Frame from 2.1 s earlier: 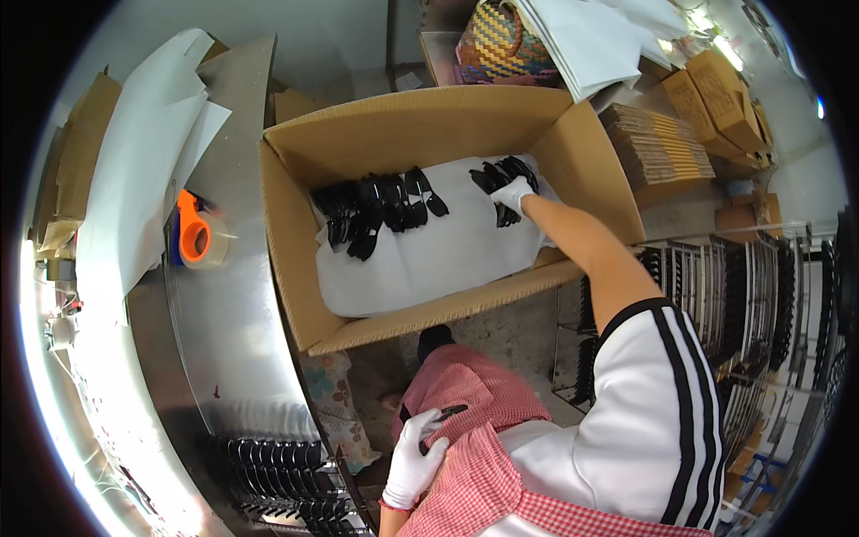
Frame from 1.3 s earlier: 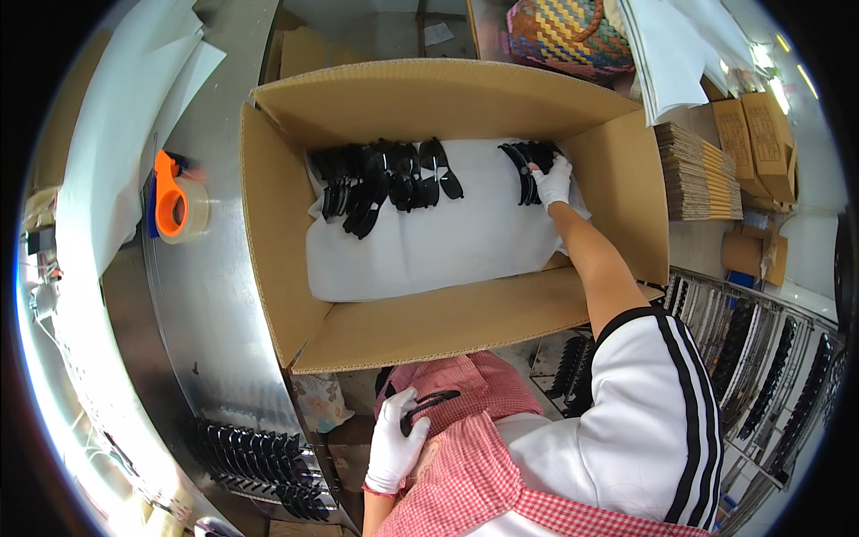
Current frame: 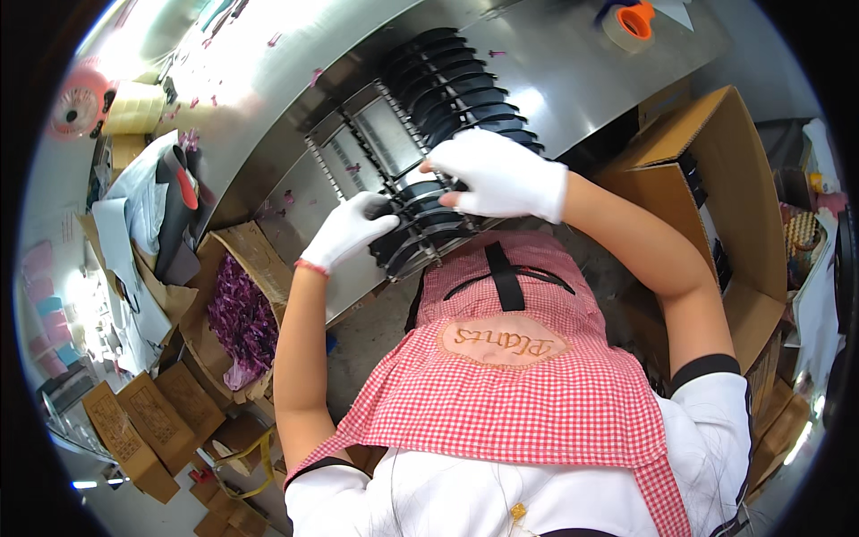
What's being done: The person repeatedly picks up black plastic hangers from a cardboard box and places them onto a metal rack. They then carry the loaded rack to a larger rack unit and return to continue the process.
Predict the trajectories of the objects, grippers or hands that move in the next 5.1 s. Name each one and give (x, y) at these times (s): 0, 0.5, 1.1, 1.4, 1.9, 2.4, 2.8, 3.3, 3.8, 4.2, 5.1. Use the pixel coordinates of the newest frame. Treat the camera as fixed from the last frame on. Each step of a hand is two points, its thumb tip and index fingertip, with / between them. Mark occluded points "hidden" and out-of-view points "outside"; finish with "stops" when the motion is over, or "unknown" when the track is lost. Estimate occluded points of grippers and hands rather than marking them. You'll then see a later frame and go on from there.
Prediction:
bunch of curved black plastic parts: hidden hidden hidden hidden hidden (713, 273) (713, 273) (709, 272) (714, 274) (746, 255) hidden
bunch of curved black plastic parts: (419, 226) (425, 230) (430, 239) (428, 246) (372, 196) (726, 126) (757, 236) (698, 251) (701, 257) (734, 251) hidden
left hand: (393, 220)/(383, 204) (403, 226)/(403, 205) (421, 258)/(415, 241) (414, 253)/(414, 236) (346, 194)/(352, 178) (693, 149)/(669, 37) (755, 235)/(752, 236) (702, 259)/(687, 254) (700, 257)/(689, 238) (732, 175)/(721, 165) (409, 85)/(397, 80)
right hand: (449, 202)/(433, 172) (432, 196)/(431, 194) (454, 231)/(445, 222) (442, 230)/(442, 228) (389, 175)/(379, 158) (685, 156)/(699, 132) (728, 263)/(721, 252) (704, 280)/(712, 283) (705, 279)/(720, 276) (746, 222)/(749, 210) (443, 67)/(456, 71)

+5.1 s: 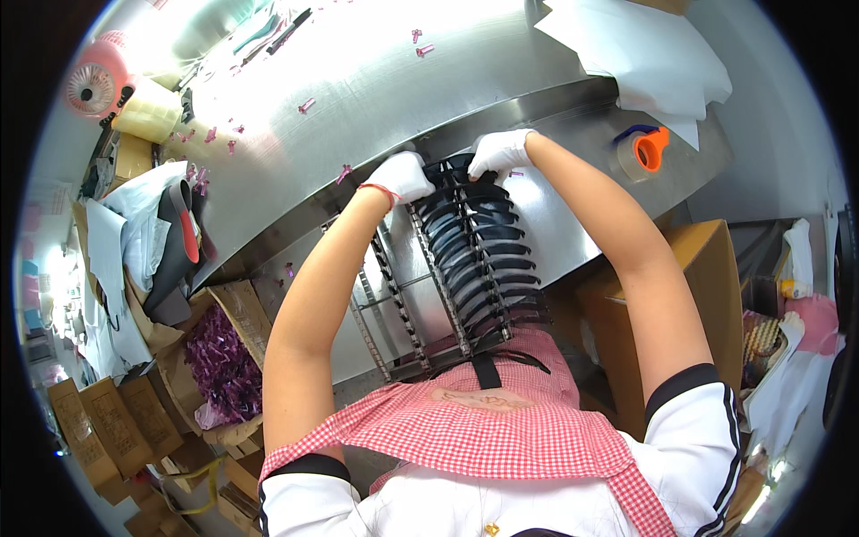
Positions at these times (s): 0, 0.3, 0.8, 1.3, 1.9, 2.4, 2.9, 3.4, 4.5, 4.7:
large bunch of curved black plastic parts: (463, 222) (455, 188) (455, 180) (464, 194) (468, 209) (454, 169) (483, 246) (483, 248) (696, 304) (741, 342)
left hand: (429, 189)/(417, 176) (427, 188)/(425, 175) (441, 189)/(423, 174) (447, 215)/(440, 190) (458, 239)/(442, 209) (433, 192)/(434, 161) (467, 270)/(462, 229) (464, 271)/(459, 232) (677, 331)/(693, 296) (720, 353)/(722, 346)
right hand: (466, 179)/(475, 181) (462, 178)/(463, 171) (456, 190)/(466, 178) (483, 211)/(474, 192) (493, 234)/(472, 202) (462, 173)/(458, 153) (504, 272)/(483, 237) (504, 270)/(483, 239) (635, 316)/(676, 301) (674, 372)/(697, 346)

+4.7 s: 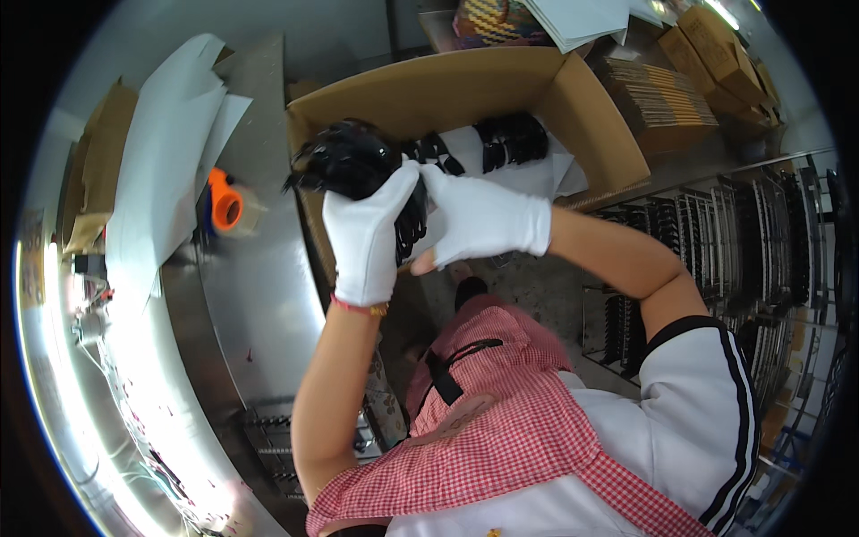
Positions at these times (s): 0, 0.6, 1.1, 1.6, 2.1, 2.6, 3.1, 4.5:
large bunch of curved black plastic parts: (360, 168) (455, 152) (479, 152) stops
bunch of curved black plastic parts: (332, 425) (332, 425) (332, 425) (332, 425) (329, 423) (344, 412) (346, 407) (418, 160)
left hand: (409, 173)/(401, 166) (472, 154)/(456, 160) (481, 147)/(455, 156) (346, 168)/(343, 158) (321, 432)/(322, 425) (340, 416)/(333, 415) (364, 418)/(346, 416) (440, 147)/(446, 152)
right hand: (425, 261)/(423, 181) (494, 168)/(492, 157) (510, 160)/(502, 149) (439, 127)/(426, 122) (318, 412)/(308, 402) (331, 396)/(323, 391) (361, 393)/(338, 391) (477, 166)/(466, 163)

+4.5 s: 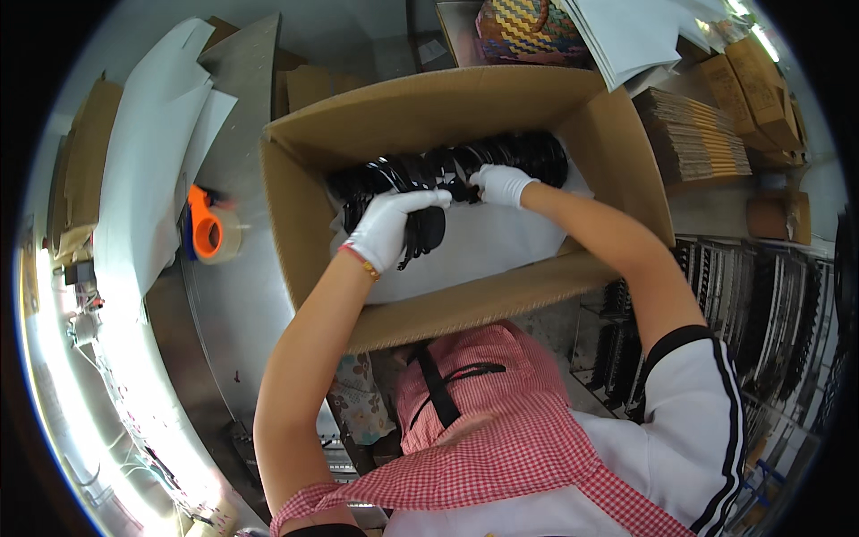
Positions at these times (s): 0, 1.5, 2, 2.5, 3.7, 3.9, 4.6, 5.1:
bunch of curved black plastic parts: (409, 215) (459, 181) (458, 182) (457, 172) (454, 174) (456, 172) (463, 173) (463, 173)
left hand: (438, 196)/(444, 199) (457, 190)/(453, 179) (463, 211)/(446, 205) (452, 197)/(437, 194) (444, 184)/(437, 179) (403, 208)/(381, 191) (396, 214)/(339, 195) (385, 211)/(331, 200)
right hand: (482, 194)/(471, 187) (466, 198)/(462, 180) (453, 191)/(454, 191) (453, 183)/(451, 177) (443, 180)/(441, 172) (426, 197)/(438, 182) (409, 190)/(423, 186) (388, 187)/(404, 182)

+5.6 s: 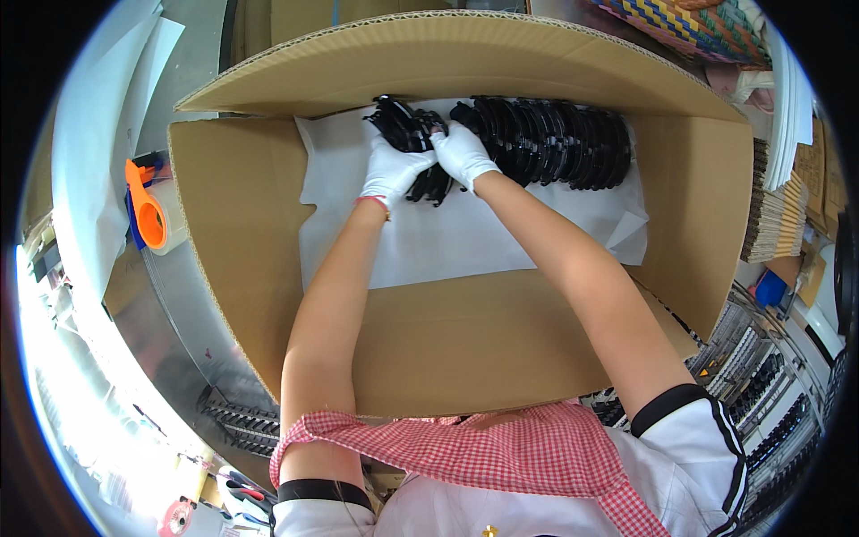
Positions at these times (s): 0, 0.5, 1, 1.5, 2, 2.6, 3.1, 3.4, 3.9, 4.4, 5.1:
metal holding rack: (242, 420) (242, 420) (242, 420) (242, 420) (242, 420) (242, 420) (279, 437) (288, 499) outside outside (305, 536)
large bunch of curved black plastic parts: (412, 141) (442, 138) (455, 137) (452, 137) (452, 137) hidden hidden hidden hidden hidden hidden
left hand: (439, 147)/(408, 129) (448, 149)/(426, 135) (479, 179)/(438, 120) (484, 192)/(490, 142) (475, 192)/(485, 128) (346, 465)/(345, 455) (370, 419)/(367, 405) (296, 490)/(282, 494) outside outside (329, 526)/(298, 532)
right hand: (429, 127)/(441, 131) (463, 123)/(484, 115) (490, 126)/(495, 111) (498, 113)/(498, 103) (515, 119)/(509, 108) (258, 429)/(249, 427) (292, 425)/(292, 425) (295, 513)/(293, 506) (274, 523)/(277, 505) (256, 498)/(256, 487) (138, 302)/(151, 284)

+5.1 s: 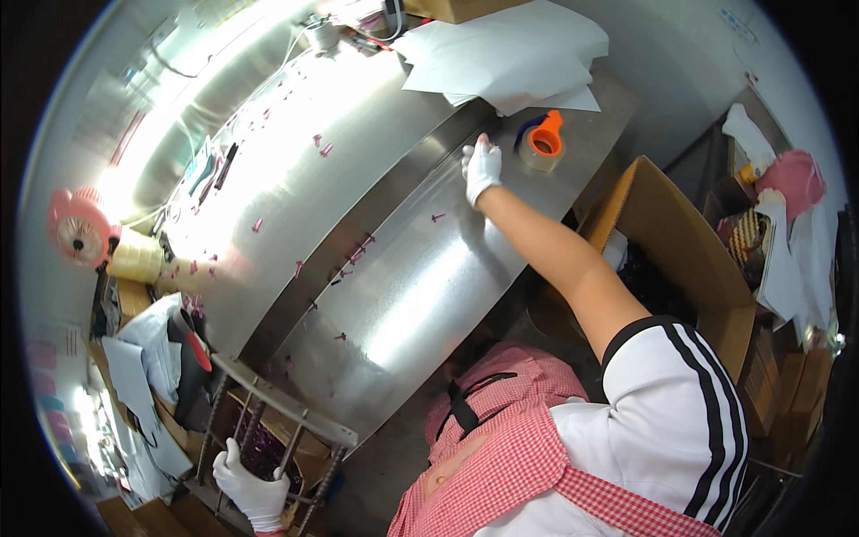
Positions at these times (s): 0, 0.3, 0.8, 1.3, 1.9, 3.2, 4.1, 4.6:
metal holding rack: (268, 450) (344, 356) (539, 409) outside hidden hidden hidden hidden
metal rack loaded with black parts: hidden hidden hidden outside outside (654, 471) (411, 372) (409, 308)
left hand: (272, 474)/(227, 441) (341, 375)/(302, 314) (449, 222)/(461, 182) (395, 225)/(389, 198) (417, 280)/(398, 248) (721, 406)/(761, 371) (418, 398)/(398, 388) (456, 402)/(452, 391)
right hand: (479, 134)/(477, 145) (446, 260)/(432, 229) (537, 429)/(558, 404) outside unknown

